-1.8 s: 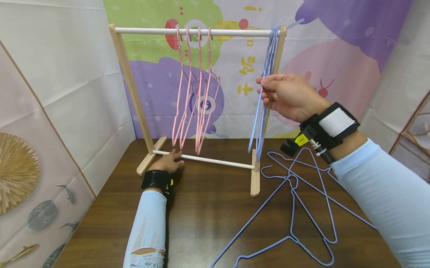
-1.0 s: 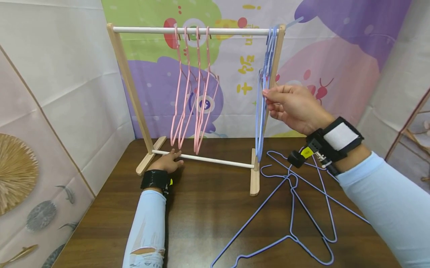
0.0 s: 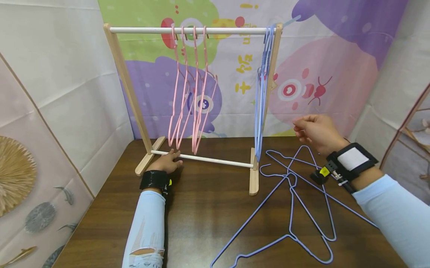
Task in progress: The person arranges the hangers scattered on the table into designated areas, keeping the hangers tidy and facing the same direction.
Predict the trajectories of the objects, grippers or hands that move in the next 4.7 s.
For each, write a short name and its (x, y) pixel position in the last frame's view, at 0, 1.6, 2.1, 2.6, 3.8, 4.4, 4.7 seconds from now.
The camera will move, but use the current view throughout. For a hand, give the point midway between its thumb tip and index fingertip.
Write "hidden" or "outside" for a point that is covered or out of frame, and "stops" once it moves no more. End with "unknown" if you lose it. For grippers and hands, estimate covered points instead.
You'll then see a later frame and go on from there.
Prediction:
blue wire hanger: (320, 182) (320, 182) (317, 179) (314, 175) (285, 178) (273, 190) (267, 195)
right hand: (286, 123) (335, 174) unknown

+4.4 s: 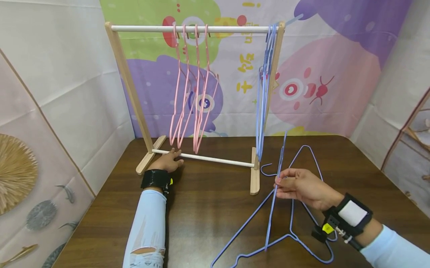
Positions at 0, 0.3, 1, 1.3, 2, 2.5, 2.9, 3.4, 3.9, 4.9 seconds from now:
blue wire hanger: (275, 190) (269, 196) (247, 203) (237, 203) (215, 194) (213, 179) (217, 170) (221, 153) (228, 130) (247, 91)
right hand: (272, 178) (265, 182) (241, 187) (230, 186) (210, 175) (212, 163) (214, 154) (218, 140) (224, 116) (241, 79)

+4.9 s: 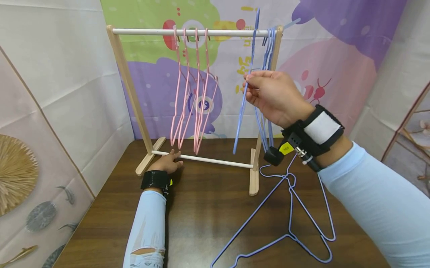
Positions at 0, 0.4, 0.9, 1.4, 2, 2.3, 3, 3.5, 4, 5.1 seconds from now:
blue wire hanger: (246, 93) (251, 97) (254, 100) stops
blue wire hanger: (266, 226) (266, 226) (266, 226) (266, 226) (266, 226) (266, 226) (266, 226) (266, 226) (266, 226) (267, 217)
right hand: (241, 81) (246, 85) (247, 89) (259, 98) (277, 99) (282, 108) (281, 151) (279, 182) (284, 195) (282, 185)

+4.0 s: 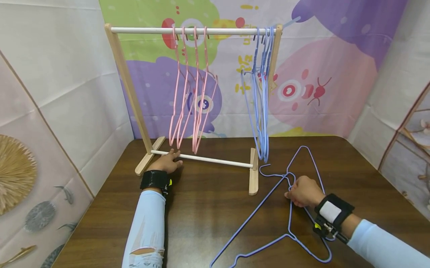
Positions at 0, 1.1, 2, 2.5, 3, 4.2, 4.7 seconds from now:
blue wire hanger: (265, 226) (266, 216) (269, 197) (268, 201) (268, 201) (271, 208) (273, 200)
right hand: (283, 194) (282, 184) (276, 165) (275, 169) (273, 170) (280, 198) (282, 188)

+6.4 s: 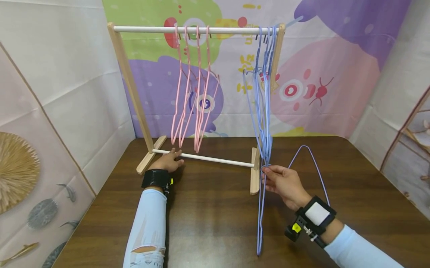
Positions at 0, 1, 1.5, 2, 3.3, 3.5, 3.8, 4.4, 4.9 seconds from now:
blue wire hanger: (262, 192) (235, 192) (222, 192) (216, 179) (229, 140) (232, 134) (236, 119) (248, 99) (251, 97)
right hand: (260, 168) (235, 169) (226, 166) (219, 155) (223, 116) (226, 110) (232, 97) (243, 77) (243, 79)

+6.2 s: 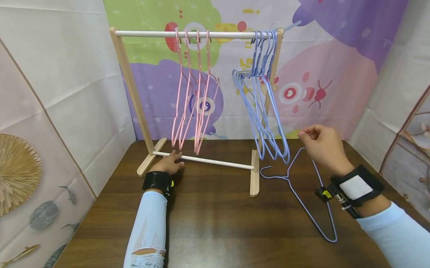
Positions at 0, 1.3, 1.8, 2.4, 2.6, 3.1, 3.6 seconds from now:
blue wire hanger: (310, 188) (311, 188) (312, 191) (295, 200) (289, 204) (274, 207) (255, 199)
right hand: (294, 134) (286, 185) (289, 189) (272, 198) (266, 199) (251, 192) (239, 180)

